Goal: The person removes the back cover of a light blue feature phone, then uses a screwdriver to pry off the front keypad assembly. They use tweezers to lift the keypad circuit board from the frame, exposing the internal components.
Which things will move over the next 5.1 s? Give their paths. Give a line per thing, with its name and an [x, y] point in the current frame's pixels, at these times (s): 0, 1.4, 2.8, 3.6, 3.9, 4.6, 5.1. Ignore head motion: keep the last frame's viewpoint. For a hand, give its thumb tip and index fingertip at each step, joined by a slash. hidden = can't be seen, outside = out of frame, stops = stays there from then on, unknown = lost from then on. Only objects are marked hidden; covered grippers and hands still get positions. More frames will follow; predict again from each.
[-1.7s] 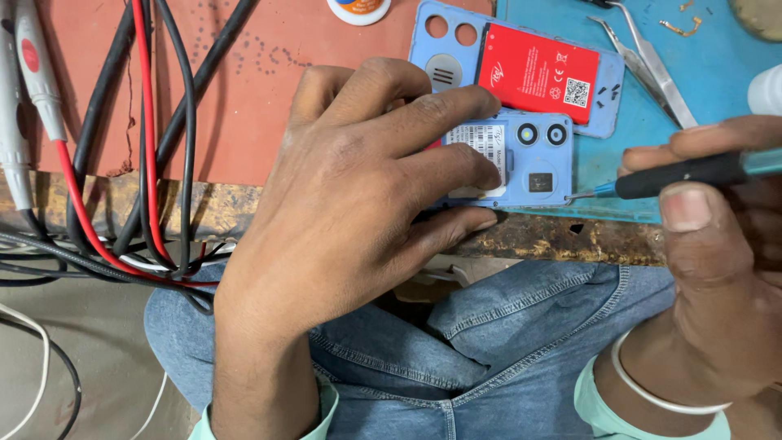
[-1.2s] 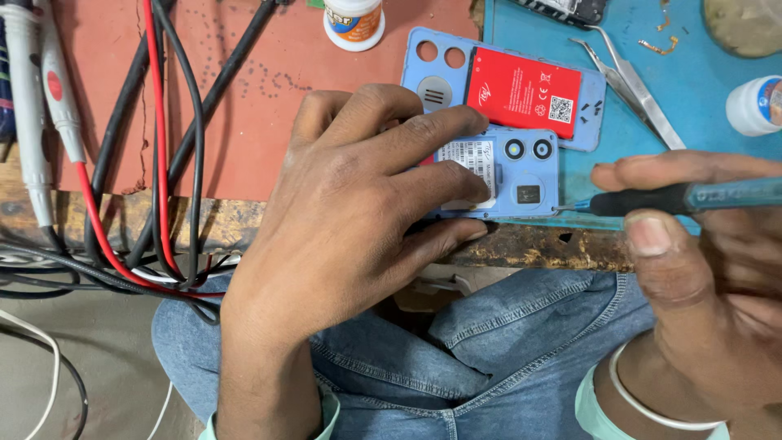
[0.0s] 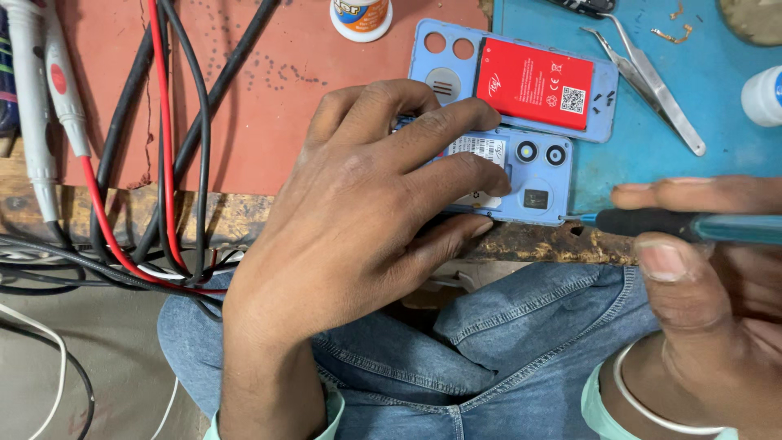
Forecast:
light blue feature phone body: [491, 171] [492, 171] [492, 170] [501, 179] [496, 177] [494, 145] [425, 152]
black and teal screwdriver: [690, 226] [695, 200] [699, 189] [741, 90] [744, 91] [647, 216] [589, 263]
left hand: [479, 236]/[496, 183] [484, 231]/[498, 177] [479, 236]/[490, 182] [475, 240]/[510, 185] [470, 243]/[522, 139] [479, 209]/[507, 104] [309, 212]/[326, 47]
right hand: [667, 241]/[679, 220] [671, 212]/[680, 183] [660, 203]/[684, 165] [738, 112]/[667, 99] [761, 136]/[688, 124] [563, 173]/[614, 129] [529, 177]/[547, 174]

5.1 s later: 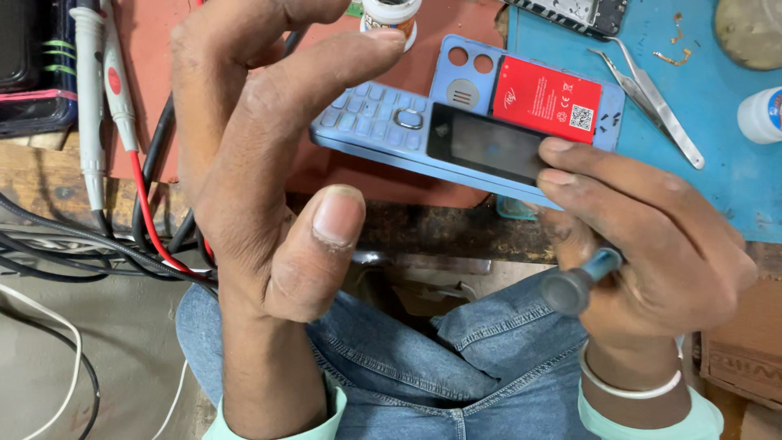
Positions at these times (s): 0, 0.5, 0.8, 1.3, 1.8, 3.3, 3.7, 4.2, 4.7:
light blue feature phone body: [440, 161] [426, 172] [439, 178] [458, 124] [455, 172] [450, 170] [451, 170] [455, 152] [649, 111]
light blue front housing with keypad: [434, 132] [423, 153] [436, 156] hidden hidden hidden hidden hidden hidden
black and teal screwdriver: [593, 269] [540, 267] [605, 294] [761, 208] [653, 244] [628, 237] [614, 241] [670, 203] hidden
left hand: [347, 209]/[362, 65] [325, 238]/[364, 67] [456, 229]/[421, 93] [414, 166]/[399, 98] [436, 192]/[441, 117] [438, 185]/[440, 112] [436, 184]/[438, 110] [428, 181]/[437, 97] [575, 166]/[642, 99]
right hand: [537, 187]/[554, 185] [537, 205]/[530, 196] [544, 202]/[575, 184] outside/[738, 173] [625, 249]/[627, 207] [598, 250]/[602, 231] [561, 209]/[554, 195] [642, 209]/[624, 193] outside/[753, 234]

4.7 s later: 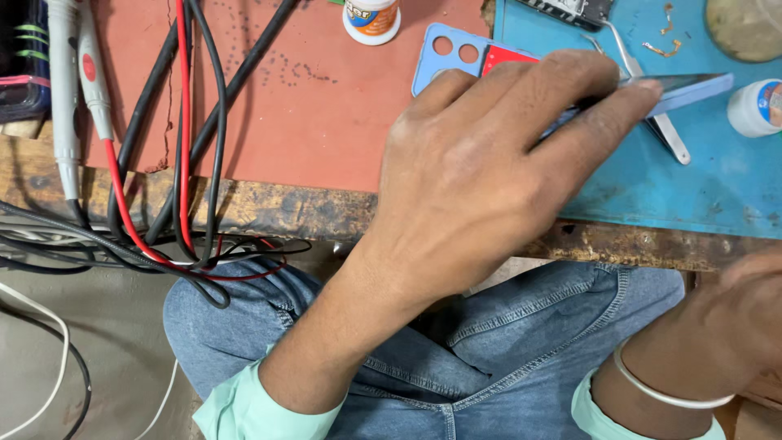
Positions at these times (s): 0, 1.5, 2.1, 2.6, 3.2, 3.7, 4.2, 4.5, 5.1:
light blue feature phone body: [635, 100] [519, 119] [521, 128] [555, 146] [640, 212] [502, 142] [507, 133] [511, 139] [499, 133]
light blue front housing with keypad: hidden [494, 112] [502, 127] [537, 144] [628, 211] [473, 148] hidden hidden hidden
left hand: [561, 157]/[628, 88] [514, 140]/[450, 19] [567, 153]/outside [590, 203]/[517, 15] [644, 277]/[639, 64] [452, 177]/[563, 103] [417, 167]/[578, 131] [403, 138]/[580, 128] [382, 122]/[579, 111]
right hand: outside/[744, 228] [513, 246]/[571, 183] [525, 268]/[540, 204] [543, 282]/[560, 222] [628, 210]/[654, 171] [618, 272]/[643, 234] [477, 307]/[538, 286] [488, 322]/[554, 324] [638, 350]/[690, 342]

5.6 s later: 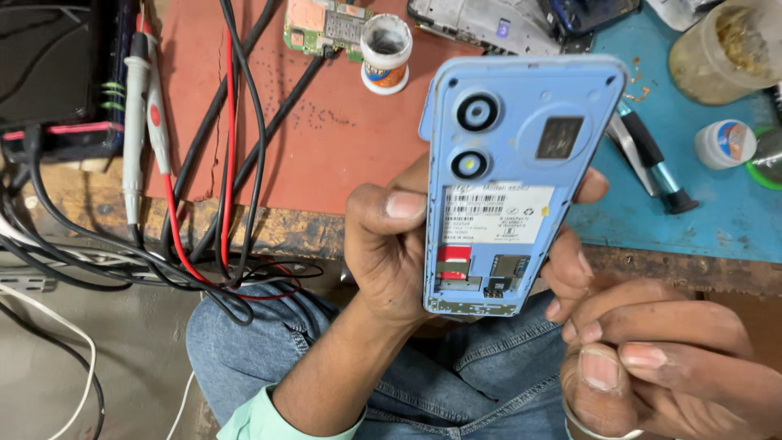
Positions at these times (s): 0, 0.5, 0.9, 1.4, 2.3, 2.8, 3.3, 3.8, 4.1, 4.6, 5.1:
light blue feature phone body: [507, 196] [474, 186] [463, 159] [563, 212] [506, 265] [540, 159] [486, 167] [479, 167] [517, 172] [587, 217] [601, 240]
light blue front housing with keypad: hidden hidden hidden [552, 211] [506, 267] [541, 149] [457, 165] [462, 166] [506, 173] [578, 216] [590, 239]
left hand: [403, 190]/[560, 179] [377, 192]/[523, 147] [430, 146]/[385, 56] [517, 292]/[530, 112] [493, 313]/[566, 209] [488, 236]/[374, 21] [536, 226]/[371, 77] [547, 222]/[404, 72] [564, 246]/[465, 79] [526, 315]/[560, 120] [539, 337]/[590, 152]
right hand: [584, 342]/[656, 331] [585, 328]/[655, 324] [524, 284]/[550, 234] [646, 312]/[652, 226] [595, 295]/[581, 239] [678, 237]/[659, 190] [518, 316]/[548, 249] [527, 308]/[566, 249] [547, 308]/[570, 229] [625, 241]/[680, 159] [698, 218]/[702, 178]

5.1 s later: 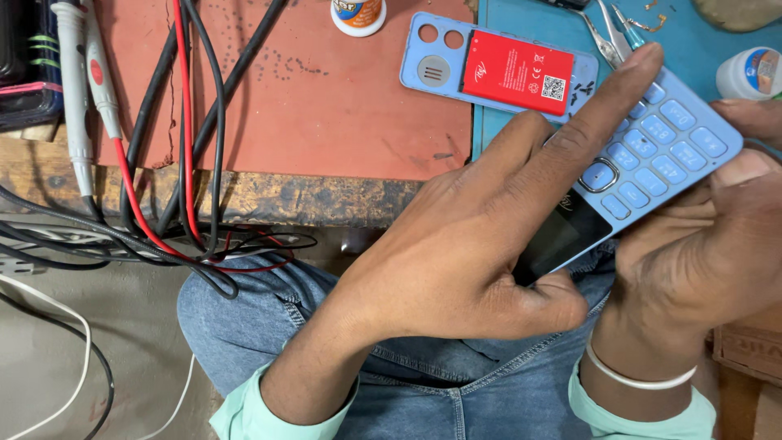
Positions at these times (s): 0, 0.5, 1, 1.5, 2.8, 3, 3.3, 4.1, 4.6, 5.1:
light blue feature phone body: [605, 189] [517, 103] [520, 105] [538, 97] [489, 155] [474, 139] [457, 149] stops
light blue front housing with keypad: [593, 189] [478, 98] [464, 91] [472, 92] [523, 77] [353, 31] [305, 49] [288, 61] [257, 0] outside
left hand: [536, 297]/[594, 83] [520, 171]/outside [488, 147]/outside [518, 142]/outside [463, 161]/[431, 38] [320, 100]/[365, 17] [240, 79]/[310, 32] [174, 65]/[289, 41] [185, 58]/[313, 40] [162, 58]/[295, 41]
right hand: [715, 161]/[721, 116] [508, 256]/[529, 139] [521, 219]/[531, 141] [565, 192]/[589, 150] [515, 209]/[550, 110] [508, 211]/[545, 102] [499, 222]/[536, 112] [609, 212]/[665, 77] [644, 293]/[729, 187] unknown

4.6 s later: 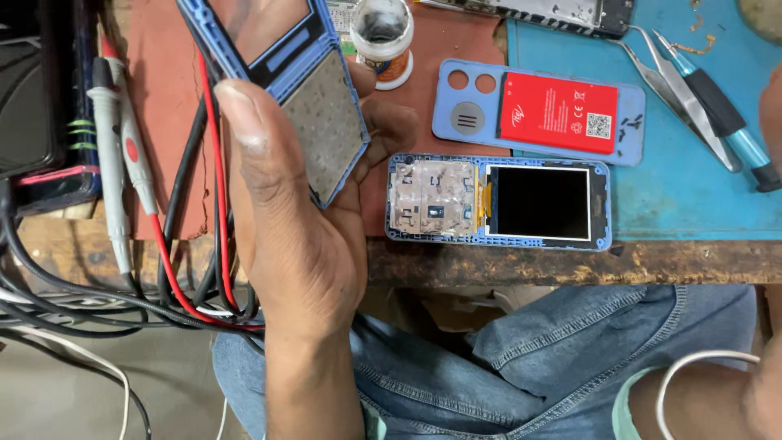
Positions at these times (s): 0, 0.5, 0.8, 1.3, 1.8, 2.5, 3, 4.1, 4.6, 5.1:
light blue feature phone body: [499, 202] [499, 202] [499, 202] [499, 202] [499, 202] [491, 199] [375, 175] [432, 198] [423, 197] [426, 194]
light blue front housing with keypad: [287, 73] [276, 63] [259, 72] [263, 89] [314, 118] [762, 42] [732, 46] stops
curved metal tweezers: [684, 100] [684, 100] [684, 100] [684, 100] [684, 100] [684, 100] [684, 100] [668, 90] outside [664, 322]
left hand: [218, 140]/[341, 98] [195, 143]/[324, 102] [174, 125]/[300, 82] [204, 106]/[286, 65] [278, 144]/[303, 92] [454, 258]/[441, 119] [407, 219]/[332, 109] [511, 308]/[493, 186] [504, 331]/[521, 205] [493, 321]/[517, 214]

